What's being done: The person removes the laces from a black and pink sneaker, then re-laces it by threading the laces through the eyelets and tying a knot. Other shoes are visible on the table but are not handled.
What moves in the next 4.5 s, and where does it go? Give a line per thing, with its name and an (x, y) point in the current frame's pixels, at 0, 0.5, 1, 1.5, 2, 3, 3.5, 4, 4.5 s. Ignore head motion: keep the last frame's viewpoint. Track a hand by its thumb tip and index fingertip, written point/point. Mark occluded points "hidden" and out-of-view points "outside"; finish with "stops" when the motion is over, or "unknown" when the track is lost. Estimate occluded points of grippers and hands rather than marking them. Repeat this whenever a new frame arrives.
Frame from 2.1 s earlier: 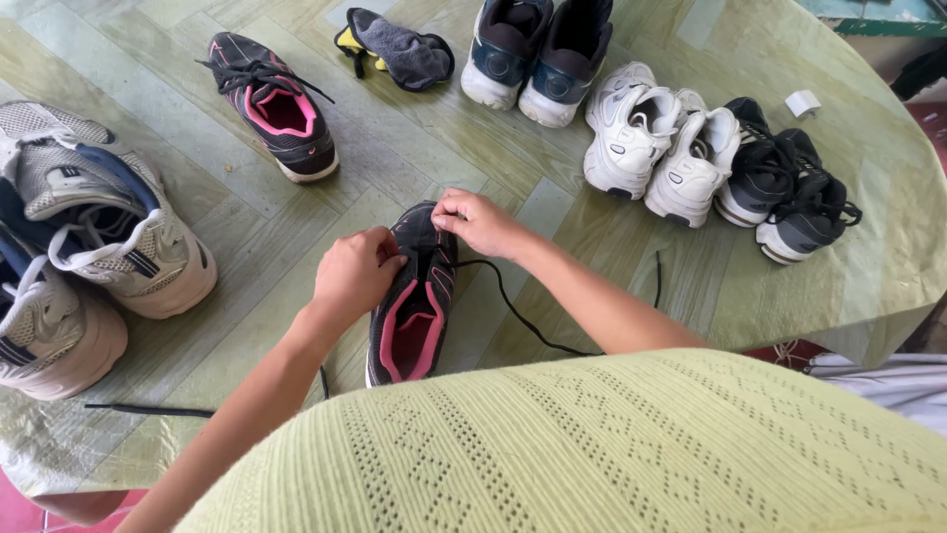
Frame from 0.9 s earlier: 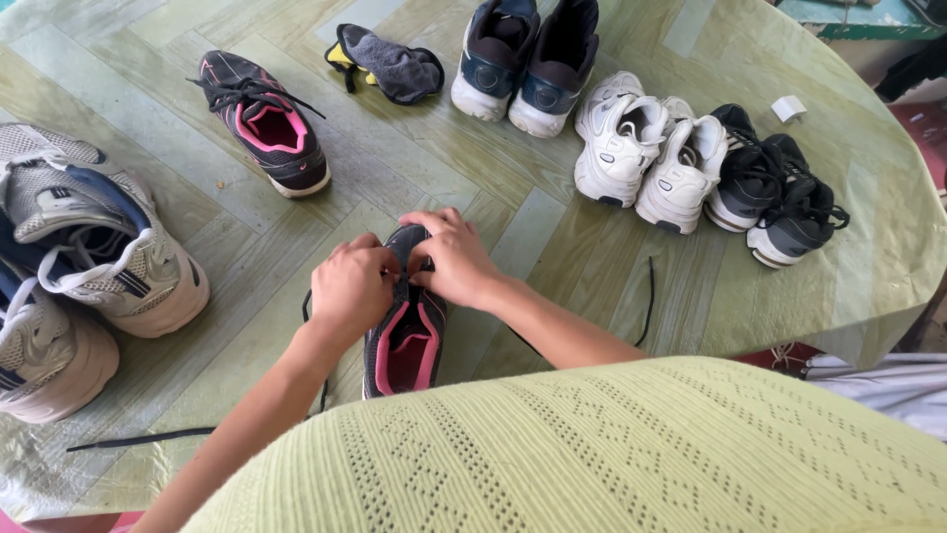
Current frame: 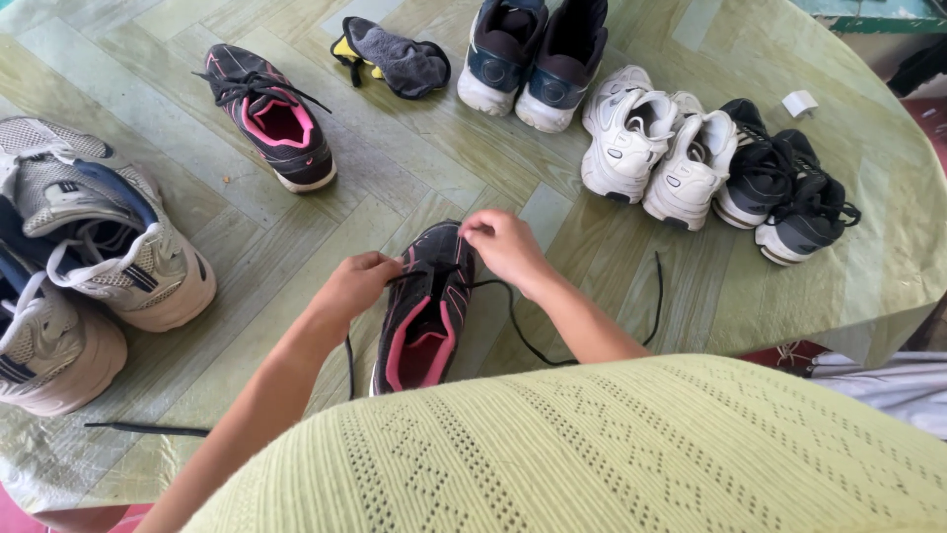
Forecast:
black and pink sneaker: (426, 308) (417, 311) (429, 299) (425, 295) (425, 295) (445, 287) (446, 286) (454, 292) (455, 290)
black shoelace: (481, 283) (513, 336) (658, 311) (427, 252) (443, 261) (404, 251) (379, 274) (558, 293) (379, 277)
left hand: (394, 266)/(397, 274) (430, 281)/(400, 240) (420, 265)/(399, 236) (384, 258)/(382, 266) (360, 276)/(355, 292) (21, 50)/(53, 37) (321, 142)/(327, 143) (443, 251)/(440, 244) (391, 205)/(395, 211)
right hand: (465, 231)/(462, 234) (435, 298)/(465, 280) (465, 267)/(464, 240) (458, 254)/(467, 258) (473, 239)/(486, 238) (480, 277)/(490, 271) (473, 274)/(485, 262) (485, 280)/(472, 279) (489, 271)/(470, 271)

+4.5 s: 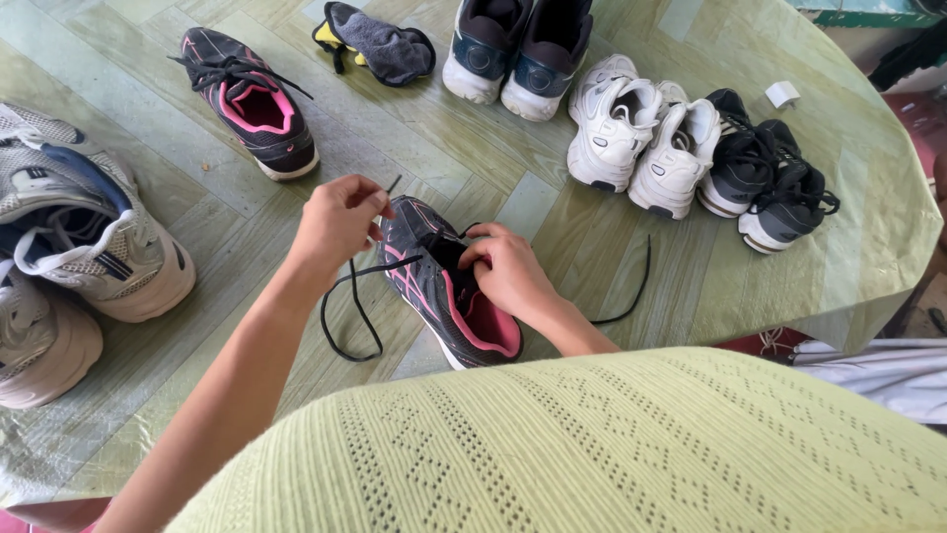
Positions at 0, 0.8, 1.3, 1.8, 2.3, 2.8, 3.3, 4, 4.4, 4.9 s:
black and pink sneaker: (447, 284) (453, 284) (449, 286) (447, 286) (449, 284) (447, 281) (425, 272) (432, 298) stops
black and pink sneaker with tied laces: (249, 102) (249, 102) (249, 102) (249, 102) (249, 102) (249, 102) (249, 102) (297, 80) (299, 89) (300, 96)
black shoelace: (370, 271) (412, 260) (467, 229) (468, 229) (470, 229) (466, 231) (394, 346) (378, 300) (373, 300) (372, 277)
left hand: (382, 198)/(387, 204) (422, 223)/(414, 218) (405, 267)/(387, 264) (437, 294)/(398, 291) (455, 296)/(423, 287) (454, 287)/(442, 274) (426, 275)/(409, 273) (318, 175)/(252, 119) (337, 171)/(291, 124) (326, 176)/(305, 127)
right hand: (481, 265)/(462, 265) (469, 255)/(478, 245) (473, 250)/(470, 241) (480, 249)/(476, 240) (482, 248)/(477, 242) (478, 250)/(475, 241) (292, 111)/(310, 138) (390, 162)/(373, 153) (404, 183)/(385, 168) (409, 181)/(393, 173)

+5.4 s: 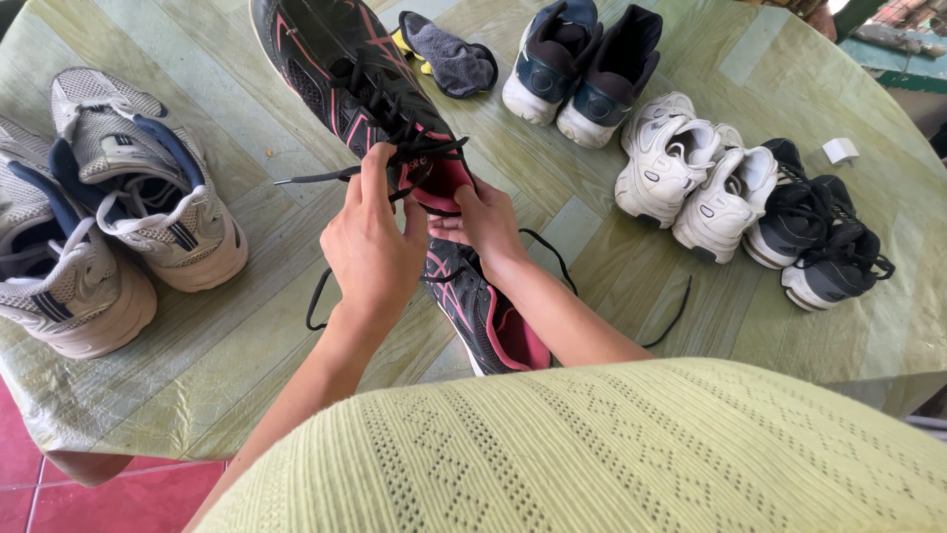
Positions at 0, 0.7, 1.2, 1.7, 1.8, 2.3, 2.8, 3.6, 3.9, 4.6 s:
black and pink sneaker with tied laces: (370, 101) (361, 112) (359, 116) (334, 145) stops
black shoelace: (440, 277) (433, 276) (429, 275) (416, 278) (425, 286) (504, 248) (449, 275) (431, 281) (505, 248) (515, 246)
left hand: (409, 201)/(385, 144) (396, 212)/(364, 146) (393, 209)/(343, 133) (378, 227)/(378, 228) (403, 257)/(399, 257) (447, 270)/(443, 262) (434, 244)/(430, 239) (408, 216)/(409, 221) (471, 254)/(471, 246) (445, 287)/(454, 282)
right hand: (462, 188)/(441, 179) (448, 202)/(429, 207) (444, 200)/(429, 207) (395, 160)/(390, 191) (451, 161)/(443, 172) (509, 275)/(512, 254) (516, 272)/(514, 259) (504, 276)/(505, 264) (503, 278)/(505, 267) (515, 296)/(496, 286)

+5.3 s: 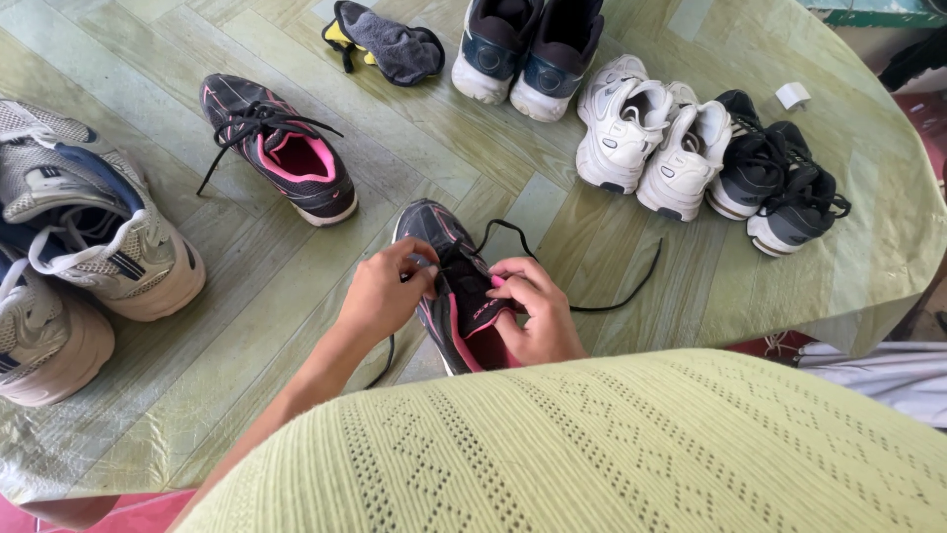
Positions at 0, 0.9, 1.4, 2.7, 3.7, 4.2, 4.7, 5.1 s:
black and pink sneaker with tied laces: (278, 148) (277, 154) (294, 128) (280, 153) (295, 169) stops
black shoelace: (482, 240) (404, 279) (388, 286) (397, 278) (471, 241) (466, 241) stops
left hand: (428, 274)/(430, 265) (364, 211)/(347, 207) (373, 235)/(359, 235) (355, 195)/(334, 186) (418, 282)/(426, 280) (423, 279)/(426, 280) (428, 289)/(422, 288) (452, 285)/(429, 294)
right hand: (498, 306)/(494, 296) (487, 296)/(483, 287) (333, 179)/(309, 133) (484, 274)/(475, 251) (479, 304)/(479, 286) (476, 305)/(475, 287) (471, 306)/(469, 286) (472, 320)/(464, 301)

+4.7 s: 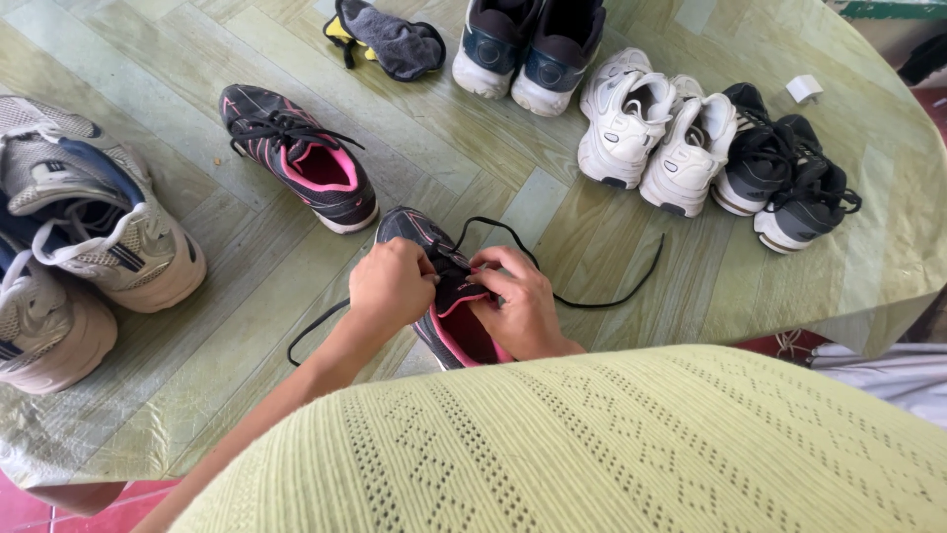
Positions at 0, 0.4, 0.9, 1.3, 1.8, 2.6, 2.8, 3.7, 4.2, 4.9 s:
black and pink sneaker: (447, 290) (447, 294) (450, 296) (457, 297) (456, 286) (452, 281) (445, 285) (432, 276) (438, 280) (446, 281)
black shoelace: (463, 232) (464, 231) (465, 233) (470, 231) (480, 234) (461, 240) (448, 245) (524, 243) (470, 236) (444, 252)
left hand: (431, 282)/(426, 281) (455, 278)/(432, 287) (444, 281)/(439, 285) (442, 279)/(452, 277) (472, 337)/(458, 300) (442, 286)/(441, 262) (446, 292)/(438, 269) (435, 294)/(394, 259) (435, 286)/(391, 271) (414, 268)/(423, 247)
right hand: (473, 298)/(471, 278) (474, 312)/(466, 293) (467, 307)/(463, 288) (477, 309)/(470, 275) (492, 310)/(474, 279) (471, 252)/(475, 245) (453, 269)/(452, 261) (693, 203)/(699, 201) (483, 220)/(492, 223) (458, 259)/(455, 248)

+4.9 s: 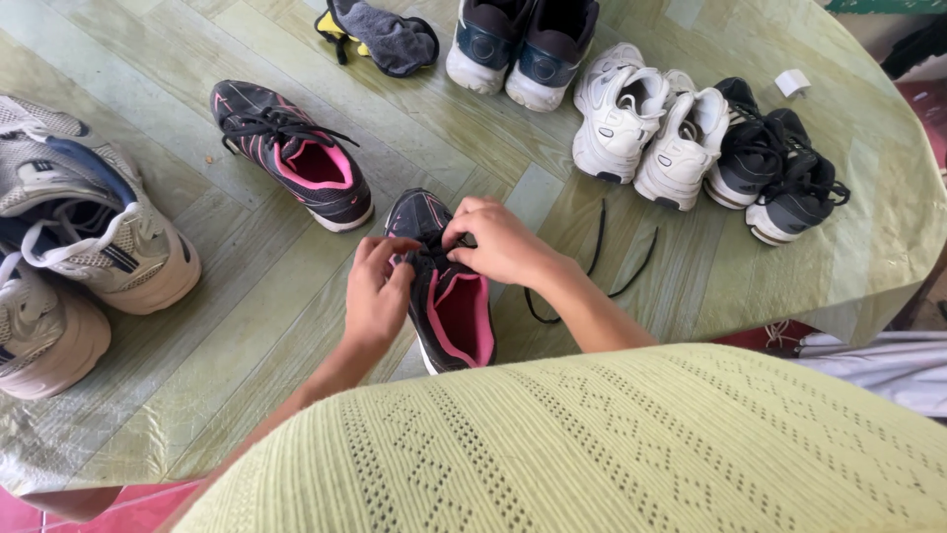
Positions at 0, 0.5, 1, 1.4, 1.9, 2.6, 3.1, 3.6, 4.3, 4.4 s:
black and pink sneaker: (440, 281) (451, 287) (461, 283) (459, 283) (445, 279) (444, 280) (444, 280) (444, 275) (456, 289) (459, 291)
black shoelace: (436, 252) (449, 242) (463, 241) (468, 252) (505, 245) (511, 211) (483, 210) (391, 204) (492, 226) (494, 226)
left hand: (406, 268)/(415, 247) (433, 252)/(439, 249) (453, 277)/(422, 231) (439, 305)/(426, 258) (423, 311)/(416, 260) (519, 143)/(516, 116) (449, 160)/(434, 176) (168, 46)/(186, 46) (463, 266)/(459, 263) (464, 266)/(459, 263)
right hand: (451, 259)/(448, 248) (459, 251)/(460, 258) (473, 243)/(474, 253) (486, 263)/(494, 270) (546, 250)/(541, 241) (506, 138)/(513, 175) (469, 175)/(474, 178) (465, 249)/(484, 255) (490, 263)/(482, 264) (492, 264)/(483, 264)

